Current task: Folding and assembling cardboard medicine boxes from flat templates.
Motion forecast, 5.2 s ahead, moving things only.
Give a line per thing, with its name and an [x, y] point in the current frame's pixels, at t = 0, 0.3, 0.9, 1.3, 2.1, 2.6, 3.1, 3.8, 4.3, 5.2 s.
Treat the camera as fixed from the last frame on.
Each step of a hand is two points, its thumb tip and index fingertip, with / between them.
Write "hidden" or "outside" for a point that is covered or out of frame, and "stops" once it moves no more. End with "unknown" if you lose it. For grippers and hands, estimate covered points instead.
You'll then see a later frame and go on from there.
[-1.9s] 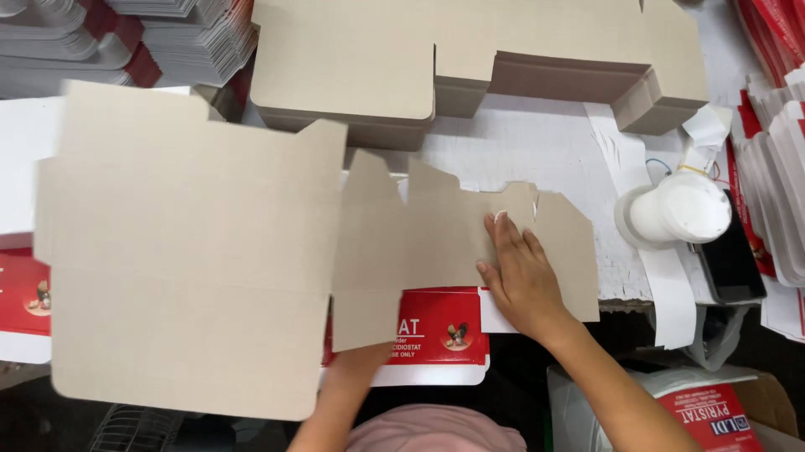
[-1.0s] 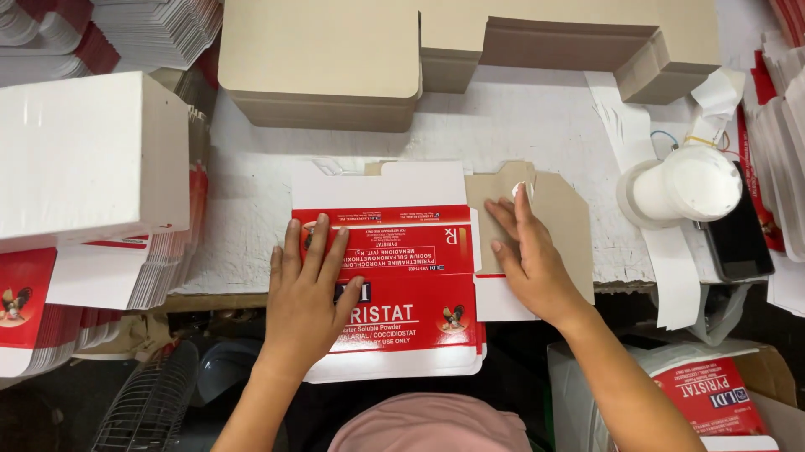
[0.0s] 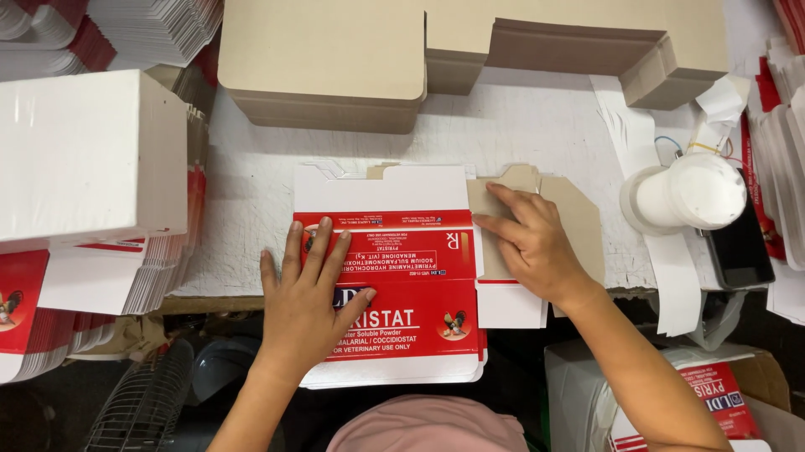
red and white medicine carton blank: [405, 270] [407, 270] [416, 273] [409, 274] [404, 272] [405, 275] [409, 277] [380, 337] [360, 346] [387, 356]
red and white medicine carton blank: [411, 23] [411, 23] [411, 23] [411, 23] [411, 23] [411, 23] outside [216, 318] [279, 268] [341, 282]
left hand: [372, 294]/[343, 234] [372, 292]/[344, 233] [372, 294]/[347, 234] [372, 294]/[347, 235] [457, 284]/[450, 234] [492, 291]/[488, 238] [491, 294]/[485, 241] [491, 295]/[486, 266] [470, 300]/[456, 281] [251, 335]/[265, 226]
right hand: [502, 238]/[479, 220] [509, 285]/[481, 268] [615, 263]/[624, 217] [522, 263]/[531, 215] [500, 267]/[526, 216] [479, 128]/[508, 35] outside [429, 285]/[409, 241] [475, 260]/[503, 209] [471, 256]/[522, 200]

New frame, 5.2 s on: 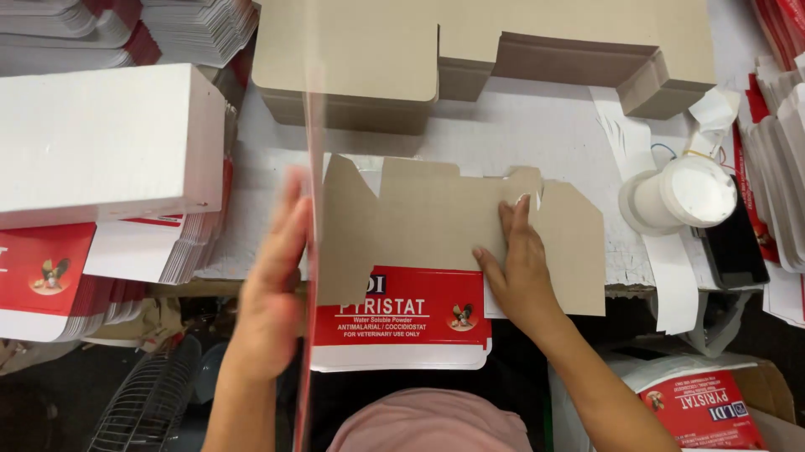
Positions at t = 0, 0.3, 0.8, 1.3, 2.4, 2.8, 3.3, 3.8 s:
red and white medicine carton blank: [377, 239] [413, 257] [423, 258] stops
left hand: [290, 294]/[302, 201] [373, 263]/[366, 215] [375, 270]/[365, 221] [375, 272]/[366, 224] [383, 281]/[365, 224] stops
right hand: [479, 252]/[529, 197] [510, 247]/[549, 189] [514, 251]/[554, 195] [529, 252]/[572, 196] [688, 226]/[686, 209] [509, 242]/[497, 223] [509, 245]/[494, 231] [517, 293]/[495, 276]

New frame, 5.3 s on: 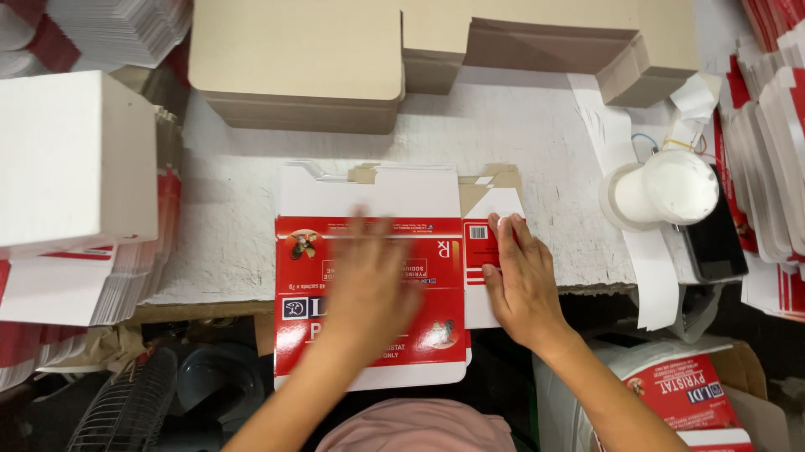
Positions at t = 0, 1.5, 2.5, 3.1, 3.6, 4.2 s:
red and white medicine carton blank: [392, 274] [338, 344] [401, 331] hidden hidden hidden
red and white medicine carton blank: [390, 23] [226, 284] [281, 258] [387, 278] stops
left hand: [416, 289]/[402, 238] [479, 304]/[471, 265] [325, 332]/[317, 308] [340, 294]/[314, 236] [342, 293]/[312, 236] [348, 299]/[312, 240]
right hand: [486, 267]/[503, 218] [339, 355]/[283, 314] [476, 240]/[485, 191] [479, 235]/[495, 182] [467, 247]/[499, 180] [491, 256]/[467, 238]

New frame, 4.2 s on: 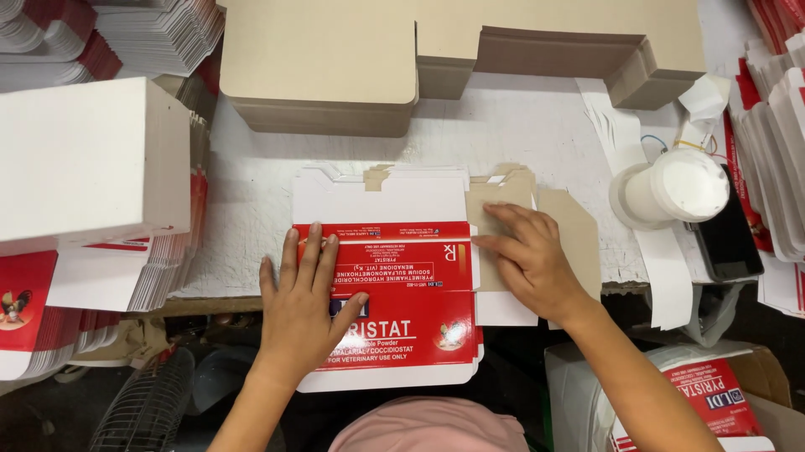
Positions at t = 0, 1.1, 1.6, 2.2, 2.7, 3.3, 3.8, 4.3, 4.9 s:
red and white medicine carton blank: [402, 276] [411, 275] [408, 275] [407, 274] [397, 280] [400, 279] [373, 299] [362, 344] [418, 336]
red and white medicine carton blank: [405, 25] [405, 25] [405, 25] [405, 25] [405, 25] [405, 25] [210, 219] [289, 242] [298, 263]
left hand: [364, 296]/[329, 239] [369, 296]/[335, 237] [371, 295]/[336, 238] [369, 293]/[334, 235] [481, 294]/[475, 241] [482, 295]/[477, 243] [452, 268]/[434, 238] [487, 298]/[477, 276] [348, 362]/[334, 315]
right hand: [502, 254]/[478, 237] [615, 262]/[625, 220] [508, 263]/[518, 218] [495, 261]/[514, 213] [487, 252]/[510, 188] [474, 10]/outside [353, 243]/[325, 204] [501, 259]/[516, 207] [493, 252]/[501, 202]

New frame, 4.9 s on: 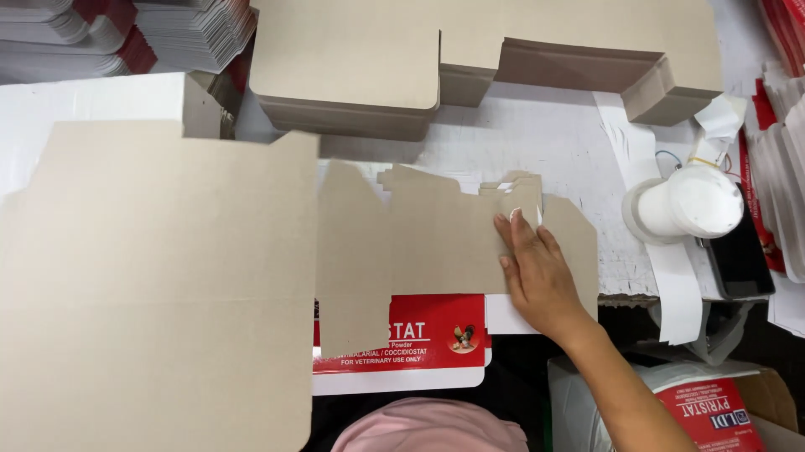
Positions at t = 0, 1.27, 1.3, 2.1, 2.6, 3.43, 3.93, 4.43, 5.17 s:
red and white medicine carton blank: [314, 257] [413, 276] [413, 277] [416, 276] [418, 276] [414, 271] [416, 273] [410, 280] [407, 287]
red and white medicine carton blank: [430, 28] [430, 28] [430, 28] [430, 28] [430, 28] [430, 28] [430, 28] [430, 28] [360, 151]
left hand: [358, 358]/[346, 311] [372, 292]/[355, 239] [372, 292]/[355, 239] [374, 291]/[356, 239] [374, 292]/[356, 241] [372, 293]/[356, 241] [385, 287]/[373, 241] [489, 300]/[486, 250] [488, 304]/[486, 253]
right hand: [505, 258]/[516, 209] [509, 255]/[486, 235] [509, 254]/[485, 235] [516, 296]/[489, 276] [601, 271]/[592, 233] [502, 272]/[517, 224] [500, 270]/[515, 224] [494, 174]/[511, 108] unknown

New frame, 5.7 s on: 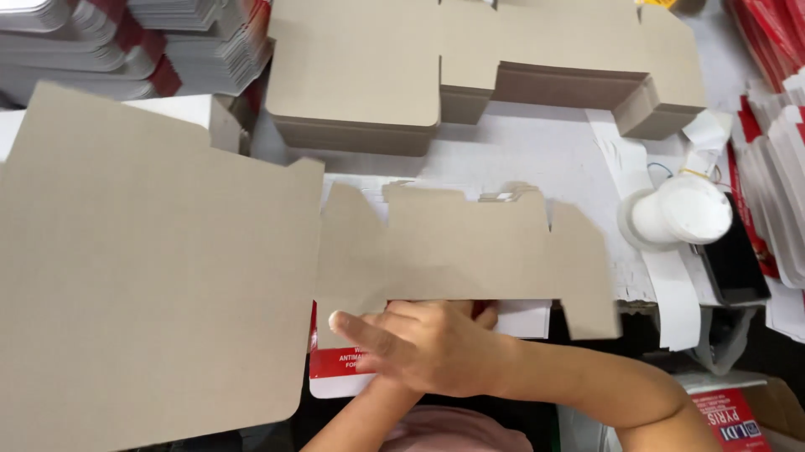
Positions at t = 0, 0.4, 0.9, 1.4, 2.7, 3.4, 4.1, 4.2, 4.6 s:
red and white medicine carton blank: [346, 358] [458, 356] [442, 334] hidden hidden hidden hidden hidden hidden
red and white medicine carton blank: [314, 257] [335, 266] [343, 262] [423, 273] [433, 279] [434, 278] [423, 270] stops
left hand: [490, 302]/[482, 281] [492, 304]/[482, 288] [388, 315]/[378, 267] [380, 295]/[369, 247] [381, 293]/[362, 243] [386, 293]/[364, 243] stops
right hand: [380, 349]/[354, 304] [500, 266]/[508, 220] [479, 265]/[496, 220] [502, 260]/[523, 202] [656, 231]/[693, 207] [680, 237]/[687, 220] [510, 252]/[494, 243] [512, 252]/[495, 240] [519, 283]/[495, 268]

